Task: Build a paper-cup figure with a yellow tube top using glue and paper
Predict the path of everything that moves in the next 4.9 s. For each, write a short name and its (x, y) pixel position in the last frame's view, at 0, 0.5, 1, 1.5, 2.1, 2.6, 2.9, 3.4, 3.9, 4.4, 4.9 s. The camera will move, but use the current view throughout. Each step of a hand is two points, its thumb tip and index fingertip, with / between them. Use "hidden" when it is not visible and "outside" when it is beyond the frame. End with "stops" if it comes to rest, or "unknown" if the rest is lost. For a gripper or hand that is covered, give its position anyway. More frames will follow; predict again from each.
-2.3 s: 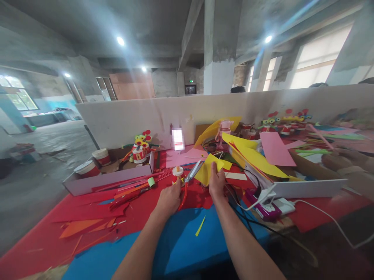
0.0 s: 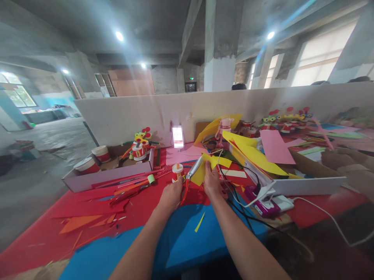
scissors with red and yellow handles: (188, 177) (188, 177) (188, 176) (172, 170) (174, 170) (187, 177) stops
small yellow paper sheet: (203, 169) (200, 170) (199, 170) (198, 170) (195, 166) (214, 159) stops
left hand: (183, 188)/(183, 182) (185, 186)/(182, 178) (185, 186)/(183, 181) (185, 173)/(179, 175) (186, 176)/(178, 176) (187, 186)/(185, 181) (185, 187)/(182, 179) (185, 188)/(182, 182) (184, 188)/(181, 181) (183, 188)/(182, 184) (184, 189)/(181, 179)
right hand: (207, 160)/(202, 165) (202, 162)/(198, 166) (202, 162)/(198, 167) (206, 161)/(202, 163) (196, 164)/(192, 164) (208, 160)/(209, 160) (210, 159)/(208, 159) (208, 159)/(208, 160) stops

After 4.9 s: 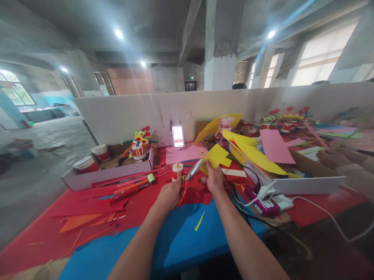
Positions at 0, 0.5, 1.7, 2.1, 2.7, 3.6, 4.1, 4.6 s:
small yellow paper sheet: (214, 159) (213, 159) (209, 160) (209, 163) (207, 165) (205, 167) stops

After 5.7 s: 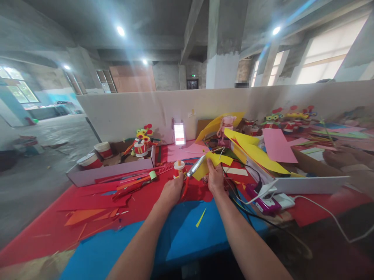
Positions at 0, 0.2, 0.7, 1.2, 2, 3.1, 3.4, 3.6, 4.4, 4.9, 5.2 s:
scissors with red and yellow handles: (189, 174) (189, 174) (188, 174) (188, 173) (188, 174) (188, 174) (188, 173) (188, 173) (147, 198) (153, 188) (154, 178)
small yellow paper sheet: (206, 166) (206, 166) (203, 167) (201, 167) (202, 167) (200, 168) (200, 168) (201, 168) (197, 176) (195, 181) (188, 188)
left hand: (184, 183)/(183, 178) (185, 184)/(183, 178) (184, 182)/(182, 175) (184, 183)/(183, 174) (186, 182)/(184, 178) (185, 183)/(183, 173) (185, 182)/(183, 175) (185, 182)/(183, 175) (143, 206)/(139, 203) (146, 198)/(147, 192) (150, 183)/(151, 184)
right hand: (208, 158)/(206, 159) (208, 158)/(206, 159) (205, 159)/(203, 158) (204, 159)/(202, 160) (204, 159)/(203, 159) (201, 161)/(199, 161) (201, 161)/(199, 160) (202, 160)/(201, 162) (201, 164)/(201, 168) (200, 165)/(202, 175) (191, 171)/(191, 179)

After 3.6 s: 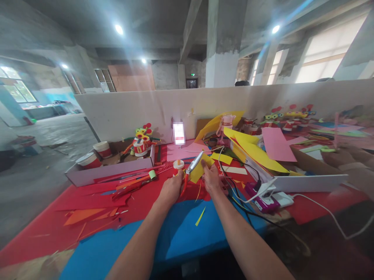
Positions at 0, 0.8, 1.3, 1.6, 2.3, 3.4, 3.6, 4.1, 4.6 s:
scissors with red and yellow handles: (188, 172) (147, 197) (152, 187) (153, 177) (146, 184) stops
small yellow paper sheet: (200, 167) (197, 175) (194, 180) (187, 187) (189, 171) (184, 171) (176, 167) (176, 165) (171, 163)
pink hot glue gun: (223, 181) (223, 181) (223, 181) (223, 181) (223, 181) (215, 179) (215, 180) (215, 165) (201, 162)
left hand: (184, 181)/(182, 174) (143, 205)/(138, 202) (145, 197)/(146, 191) (150, 182)/(151, 183) (188, 184)/(192, 179) (184, 184)/(187, 182) (176, 175)/(181, 177) (173, 172)/(180, 175) (170, 168)/(178, 172)
right hand: (202, 159)/(200, 161) (200, 163)/(200, 167) (199, 164)/(202, 174) (190, 170)/(191, 178) (196, 162)/(191, 167) (217, 182)/(220, 178) (219, 186)/(218, 184) (217, 176)/(217, 172) (200, 178)/(202, 172)

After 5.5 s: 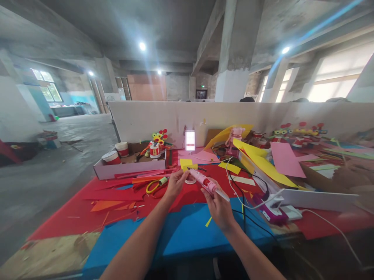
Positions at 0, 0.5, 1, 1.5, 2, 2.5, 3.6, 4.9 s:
pink hot glue gun: (205, 181) (203, 181) (203, 182) (204, 181) (203, 181) (205, 180) (209, 180) (213, 179)
right hand: (204, 190)/(201, 181) (202, 191)/(202, 178) (202, 191)/(202, 177) (202, 189)/(202, 178) (202, 189)/(202, 179) (204, 189)/(204, 178) (207, 188)/(207, 181) (211, 187)/(210, 181)

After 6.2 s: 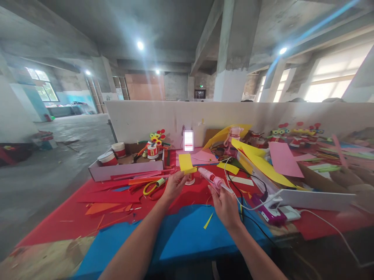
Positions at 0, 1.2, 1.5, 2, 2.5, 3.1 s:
pink hot glue gun: (213, 179) (208, 182) (210, 181) (206, 182) stops
right hand: (212, 187)/(211, 180) (207, 189)/(207, 182) (208, 189)/(208, 183) (205, 190)/(204, 182) (202, 191)/(202, 183) (203, 191)/(201, 182)

